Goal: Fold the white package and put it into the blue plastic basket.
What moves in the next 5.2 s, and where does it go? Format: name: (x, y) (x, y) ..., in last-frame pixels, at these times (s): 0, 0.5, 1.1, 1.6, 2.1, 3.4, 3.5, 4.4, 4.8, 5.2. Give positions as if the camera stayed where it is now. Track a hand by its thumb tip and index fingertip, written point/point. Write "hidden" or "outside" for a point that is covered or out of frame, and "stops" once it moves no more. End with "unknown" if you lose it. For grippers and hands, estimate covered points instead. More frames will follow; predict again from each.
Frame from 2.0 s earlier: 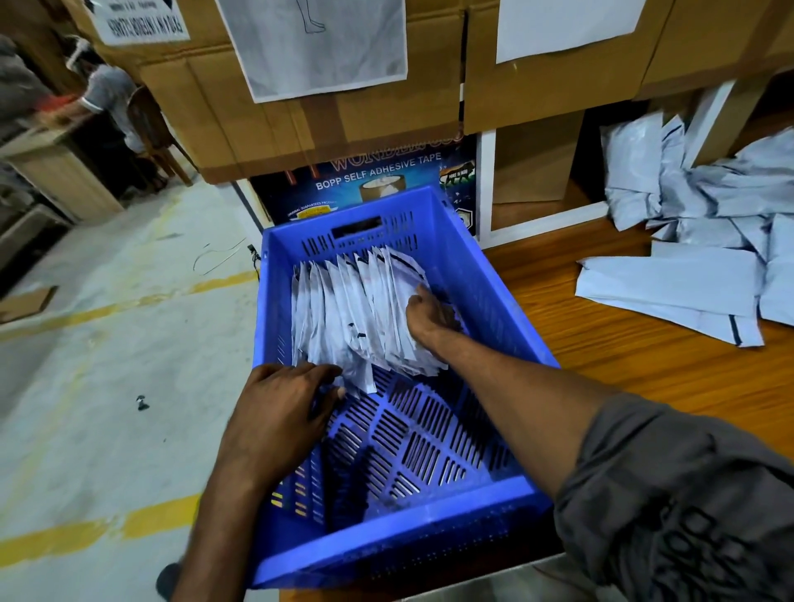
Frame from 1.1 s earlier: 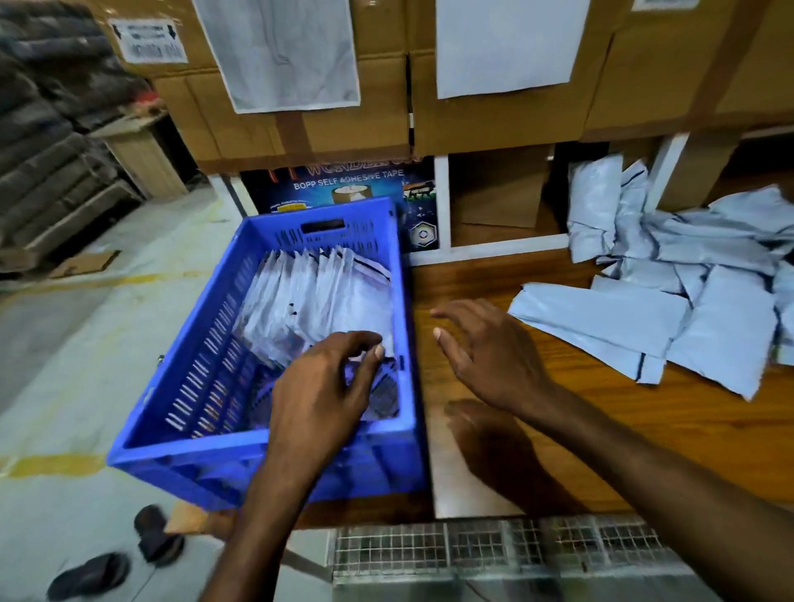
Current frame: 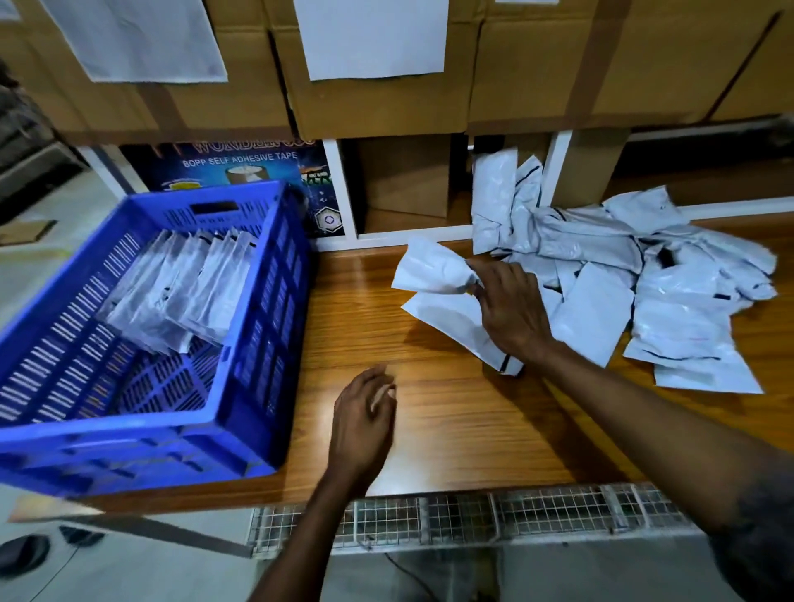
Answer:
white plastic package: (469, 278) (408, 435) (422, 419) (417, 421) (424, 423) (414, 436) (432, 429) (429, 428) (434, 461) (432, 452)
left hand: (393, 388)/(396, 377) (350, 439)/(344, 410) (389, 455)/(381, 415) (396, 454)/(374, 410) (416, 447)/(376, 407) (366, 436)/(344, 394) (396, 443)/(385, 403) (409, 482)/(378, 418) (362, 482)/(373, 464) (384, 442)/(369, 399)
right hand: (478, 287)/(473, 263) (439, 431)/(426, 390) (414, 445)/(416, 405) (436, 432)/(438, 384) (455, 428)/(454, 378) (442, 418)/(435, 381) (420, 437)/(415, 402) (449, 472)/(456, 403) (512, 478)/(488, 447) (460, 430)/(457, 386)

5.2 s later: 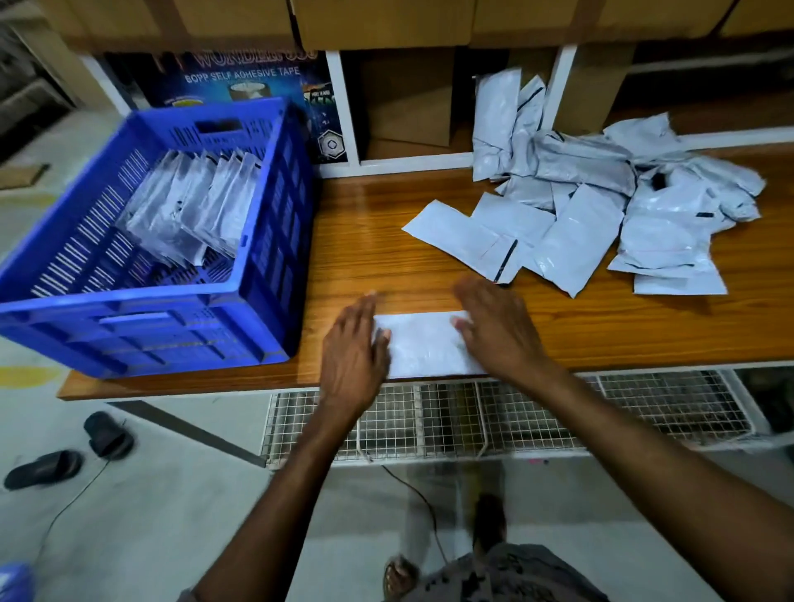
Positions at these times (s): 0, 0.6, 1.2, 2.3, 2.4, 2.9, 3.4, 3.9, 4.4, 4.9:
white plastic package: (428, 344) (436, 342) (442, 361) (85, 118) (158, 143) (261, 199) (257, 198) (243, 196) stops
left hand: (385, 330)/(372, 295) (410, 356)/(394, 321) (348, 360)/(352, 339) (103, 235)/(103, 208) (113, 233)/(122, 202) (125, 214)/(139, 208) (130, 221)/(144, 218) (125, 215)/(131, 218) (156, 210)/(166, 212) (397, 249)/(400, 244)
right hand: (453, 320)/(452, 284) (449, 365)/(460, 312) (461, 385)/(429, 339) (128, 172)/(130, 132) (174, 184)/(187, 165) (230, 176)/(264, 185) (245, 193)/(264, 185) (223, 184)/(246, 162) (232, 202)/(235, 189) (441, 236)/(444, 215)

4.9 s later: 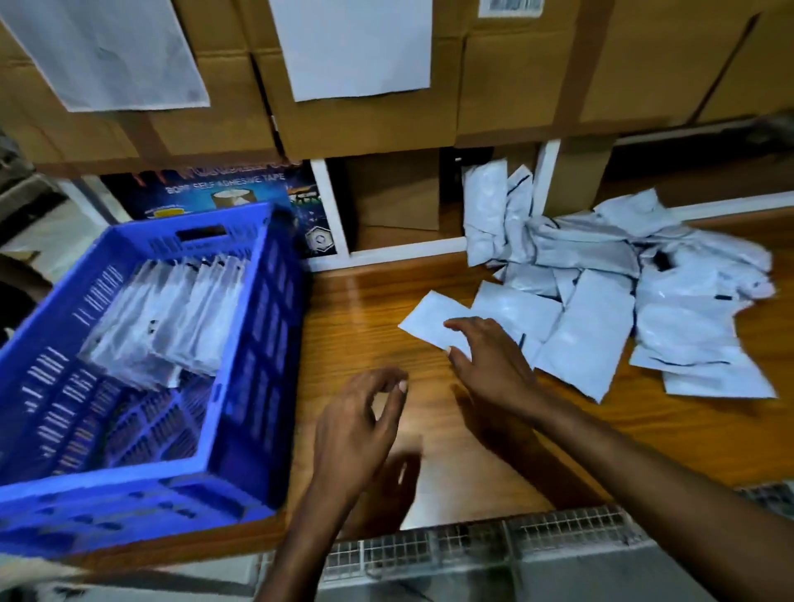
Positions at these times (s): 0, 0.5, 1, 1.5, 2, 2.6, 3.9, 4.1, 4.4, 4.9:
white plastic package with black stripe: (457, 326) (462, 321) (431, 454) (444, 449) (441, 447) (447, 471) (453, 465) (454, 465) (452, 470) (473, 525)
left hand: (400, 381)/(403, 372) (410, 412)/(390, 383) (354, 455)/(338, 428) (413, 457)/(402, 422) (423, 474)/(400, 426) (417, 536)/(401, 469) (430, 471)/(401, 426) (427, 468)/(400, 423) (358, 495)/(353, 464) (295, 534)/(300, 503)
right hand: (447, 346)/(447, 320) (466, 331)/(454, 312) (431, 477)/(396, 450) (436, 448)/(436, 406) (449, 449)/(459, 398) (475, 545)/(465, 458) (475, 469)/(484, 414) (478, 470)/(485, 413) (442, 512)/(443, 425) (491, 560)/(428, 500)

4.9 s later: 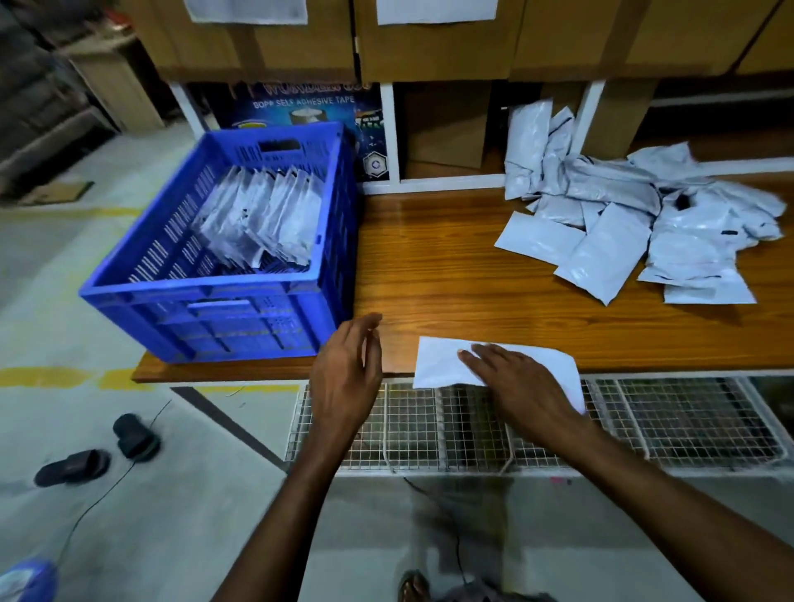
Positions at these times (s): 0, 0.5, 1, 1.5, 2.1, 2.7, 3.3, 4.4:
white plastic package with black stripe: (494, 370) (329, 212) (281, 150) (323, 213) (324, 216) (308, 206) stops
white plastic package: (607, 252) (607, 252) (607, 252) (607, 252) (607, 252) (607, 252) (607, 252) (499, 320)
left hand: (372, 336)/(377, 317) (217, 223)/(215, 213) (195, 227)/(205, 211) (219, 226)/(226, 216) (214, 219)/(224, 221) (245, 221)/(256, 214) (455, 266)/(457, 254) (397, 323)/(397, 312)
right hand: (506, 386)/(464, 341) (384, 263)/(351, 195) (282, 181)/(298, 154) (308, 186)/(334, 198) (316, 203)/(332, 203) (318, 174)/(310, 165) (517, 261)/(514, 247) (512, 335)/(478, 307)

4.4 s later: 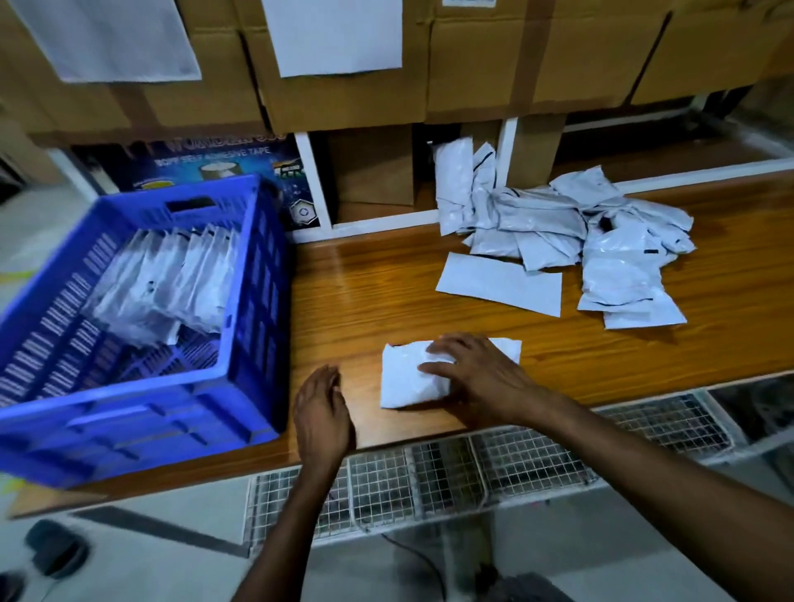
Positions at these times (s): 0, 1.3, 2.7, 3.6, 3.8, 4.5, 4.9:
white plastic package: (447, 369) (445, 374) (431, 369) (422, 388) (430, 411) (436, 389) (429, 386)
left hand: (335, 392)/(336, 377) (424, 376)/(406, 348) (421, 375)/(410, 349) (419, 429)/(395, 374) (393, 447)/(404, 406) (420, 394)/(407, 363) (415, 400)/(394, 365)
right hand: (460, 388)/(421, 362) (461, 368)/(469, 327) (437, 369)/(432, 338) (453, 435)/(451, 369) (490, 444)/(461, 400) (429, 395)/(429, 360) (446, 393)/(453, 349)

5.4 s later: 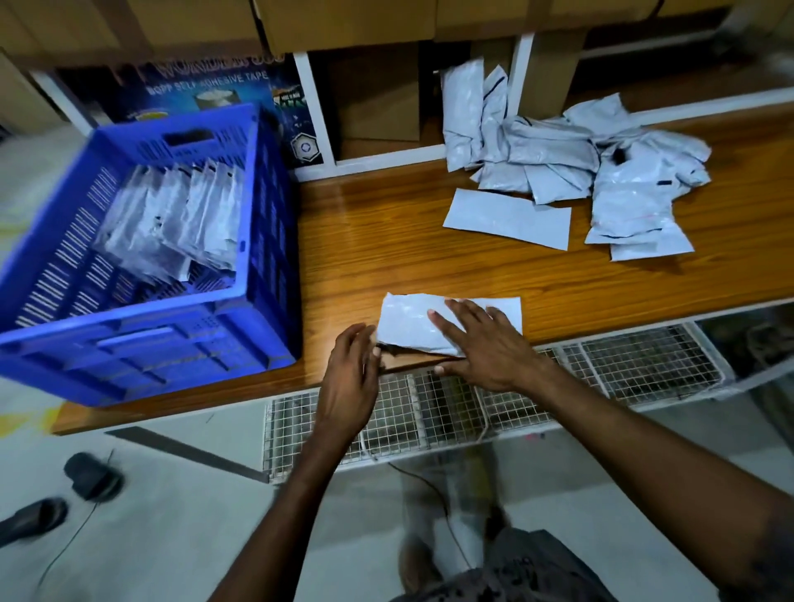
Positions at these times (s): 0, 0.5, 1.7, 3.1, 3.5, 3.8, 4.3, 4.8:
white plastic package: (448, 324) (400, 304) (117, 290) hidden (93, 307) (97, 296) stops
left hand: (375, 348)/(375, 330) (281, 342)/(284, 324) (9, 244)/(58, 228) (16, 259)/(52, 233) (24, 256)/(57, 233) (25, 254)/(58, 237) (121, 287)/(127, 275) (374, 274)/(381, 258)
right hand: (435, 369)/(434, 308) (448, 356)/(429, 297) (111, 304)/(110, 311) unknown

